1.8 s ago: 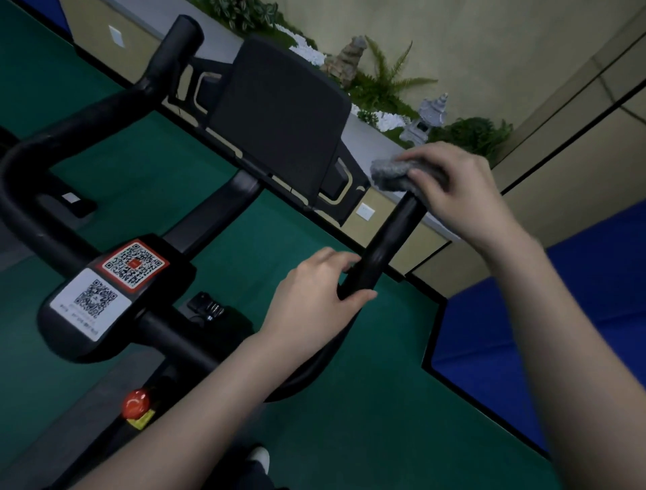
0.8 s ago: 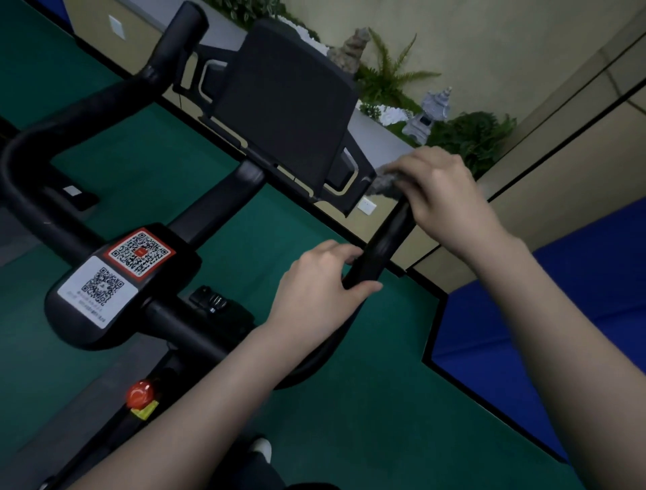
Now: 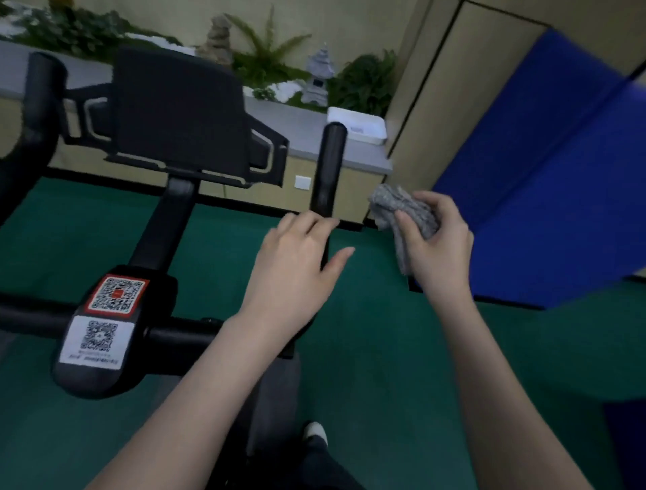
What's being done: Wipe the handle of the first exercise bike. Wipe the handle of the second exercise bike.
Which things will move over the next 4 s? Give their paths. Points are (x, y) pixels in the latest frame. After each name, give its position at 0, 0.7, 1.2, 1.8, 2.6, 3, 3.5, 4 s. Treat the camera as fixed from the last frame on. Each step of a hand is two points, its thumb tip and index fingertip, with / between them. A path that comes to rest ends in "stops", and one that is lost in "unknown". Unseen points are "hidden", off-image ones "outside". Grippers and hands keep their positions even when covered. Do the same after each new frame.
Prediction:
gray cleaning cloth: (401, 215) (527, 378) outside (592, 312) (499, 197) (475, 166) (399, 133) (327, 107)
left hand: (349, 244)/(333, 217) (449, 383)/(433, 344) (550, 439)/(520, 397) (502, 317)/(479, 297) (439, 229)/(417, 223) (438, 199)/(417, 193) (366, 167)/(346, 164) (304, 153)/(283, 154)
right hand: (400, 209)/(412, 195) (529, 376)/(536, 365) outside (600, 310)/(598, 314) (505, 192)/(500, 196) (480, 160)/(475, 165) (401, 126)/(400, 131) (325, 103)/(325, 102)

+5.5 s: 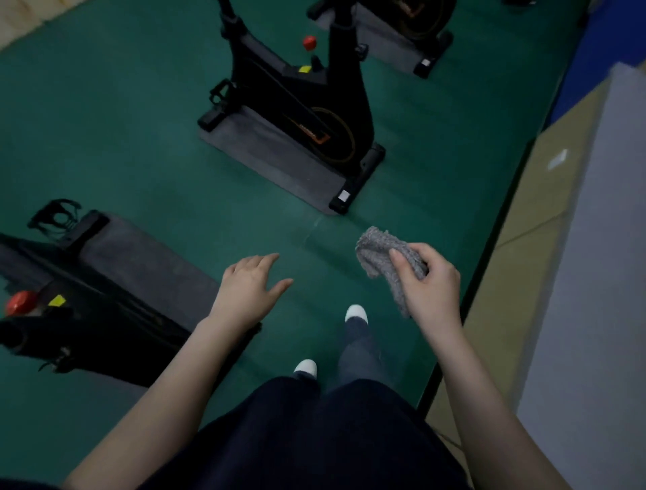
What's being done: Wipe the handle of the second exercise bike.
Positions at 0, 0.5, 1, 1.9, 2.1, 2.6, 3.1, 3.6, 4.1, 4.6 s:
gray cleaning cloth: (386, 258) (357, 122) (250, 70) (40, 10) outside outside outside outside outside outside
left hand: (290, 276)/(274, 250) (289, 178)/(263, 168) (218, 141)/(191, 139) (58, 99)/(28, 116) (30, 77)/(1, 96) outside outside outside outside outside/(29, 209)
right hand: (393, 250)/(396, 250) (361, 115)/(361, 114) (252, 64)/(251, 63) (36, 4)/(36, 5) outside outside outside outside outside outside

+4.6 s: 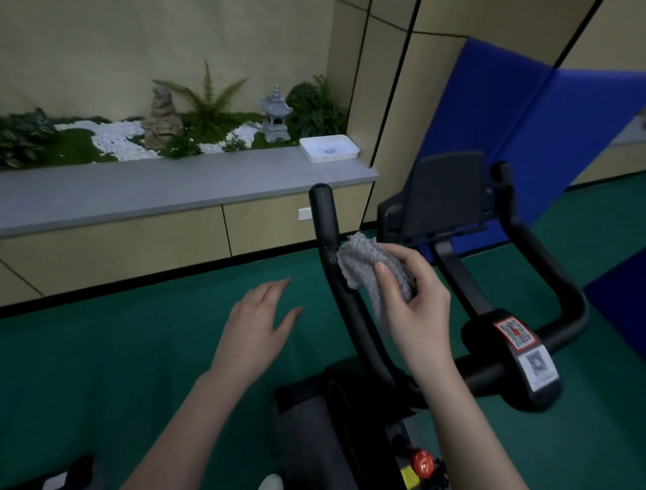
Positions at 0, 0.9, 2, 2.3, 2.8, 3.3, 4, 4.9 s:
gray cleaning cloth: (369, 268) (313, 185) (318, 203) (298, 203) (301, 246) (336, 206) (336, 213) (345, 247)
left hand: (300, 306)/(287, 274) (324, 217)/(315, 203) (324, 239)/(318, 221) (325, 258)/(320, 243) (327, 273)/(319, 255) (332, 268)/(324, 253) (336, 268)/(323, 252) (329, 226)/(324, 220)
right hand: (380, 265)/(376, 250) (318, 171)/(311, 175) (327, 213)/(313, 199) (309, 207)/(299, 197) (314, 243)/(302, 242) (336, 204)/(329, 195) (337, 191)/(324, 186) (340, 247)/(343, 240)

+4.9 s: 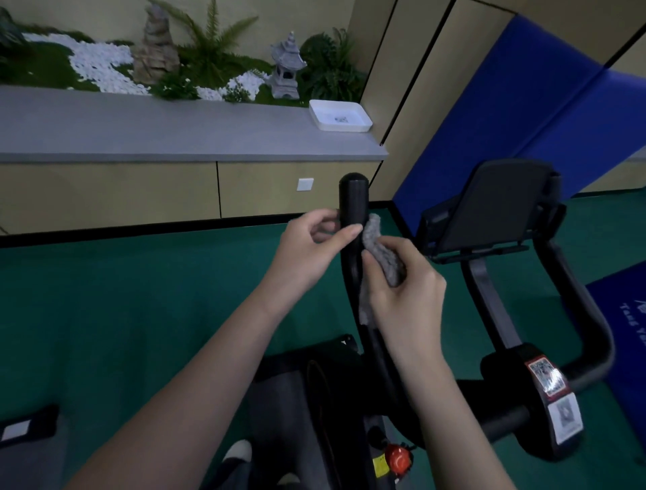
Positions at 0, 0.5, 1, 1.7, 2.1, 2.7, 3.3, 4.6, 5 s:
gray cleaning cloth: (376, 255) (363, 276) (387, 288) (378, 281) (383, 298) (366, 269) (344, 255) (398, 304) (400, 323)
left hand: (359, 226)/(354, 217) (356, 224)/(345, 215) (356, 224)/(349, 217) (355, 224)/(350, 215) (359, 225)/(351, 209) (353, 210)/(360, 213) (354, 210)/(359, 215) (373, 257)/(368, 251) (372, 256)/(365, 252)
right hand: (370, 255)/(374, 246) (361, 283)/(357, 269) (383, 283)/(382, 270) (374, 262)/(359, 264) (376, 272)/(364, 280) (359, 260)/(369, 258) (332, 258)/(344, 249) (395, 297)/(393, 294) (391, 302)/(381, 298)

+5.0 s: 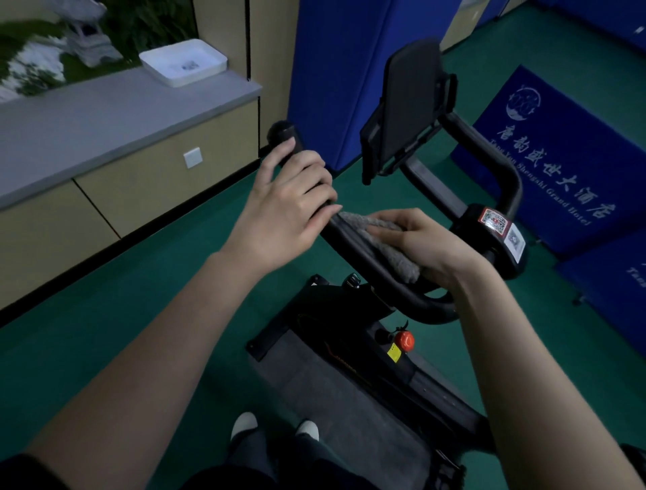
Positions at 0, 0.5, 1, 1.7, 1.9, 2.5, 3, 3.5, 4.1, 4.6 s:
gray cleaning cloth: (382, 242) (393, 256) (414, 279) (406, 263) (380, 239) (344, 317) (318, 275) (349, 308) (350, 313) (425, 309)
left hand: (335, 198)/(324, 197) (333, 197)/(326, 199) (330, 194)/(325, 199) (330, 193)/(326, 199) (330, 191)/(324, 198) (331, 194)/(324, 198) (330, 195)/(323, 198) (331, 195)/(325, 197) (370, 248)/(367, 235) (372, 248)/(369, 237)
right hand: (366, 229)/(354, 231) (368, 246)/(356, 252) (390, 251)/(379, 260) (405, 261)/(399, 253) (381, 243)/(377, 230) (346, 315)/(379, 308) (327, 264)/(336, 265) (362, 294)/(364, 289) (367, 294)/(372, 309) (412, 315)/(427, 302)

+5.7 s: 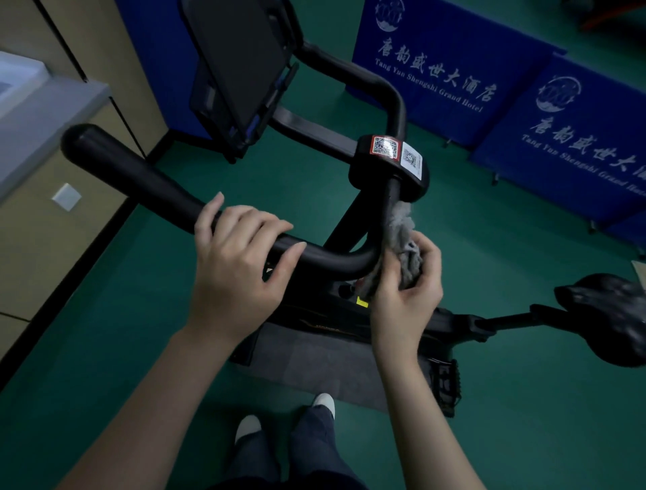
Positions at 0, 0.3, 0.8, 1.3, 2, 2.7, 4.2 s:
gray cleaning cloth: (400, 249) (350, 233) (334, 235) (380, 209) (394, 218) (411, 197) (420, 253)
left hand: (297, 236)/(284, 228) (295, 231)/(284, 230) (296, 229)/(284, 233) (322, 230)/(307, 241) (321, 230)/(309, 243) stops
right hand: (391, 250)/(401, 234) (357, 234)/(345, 221) (337, 238)/(332, 240) (382, 217)/(374, 204) (400, 218)/(397, 211) (405, 205)/(414, 192) (420, 242)/(418, 230)

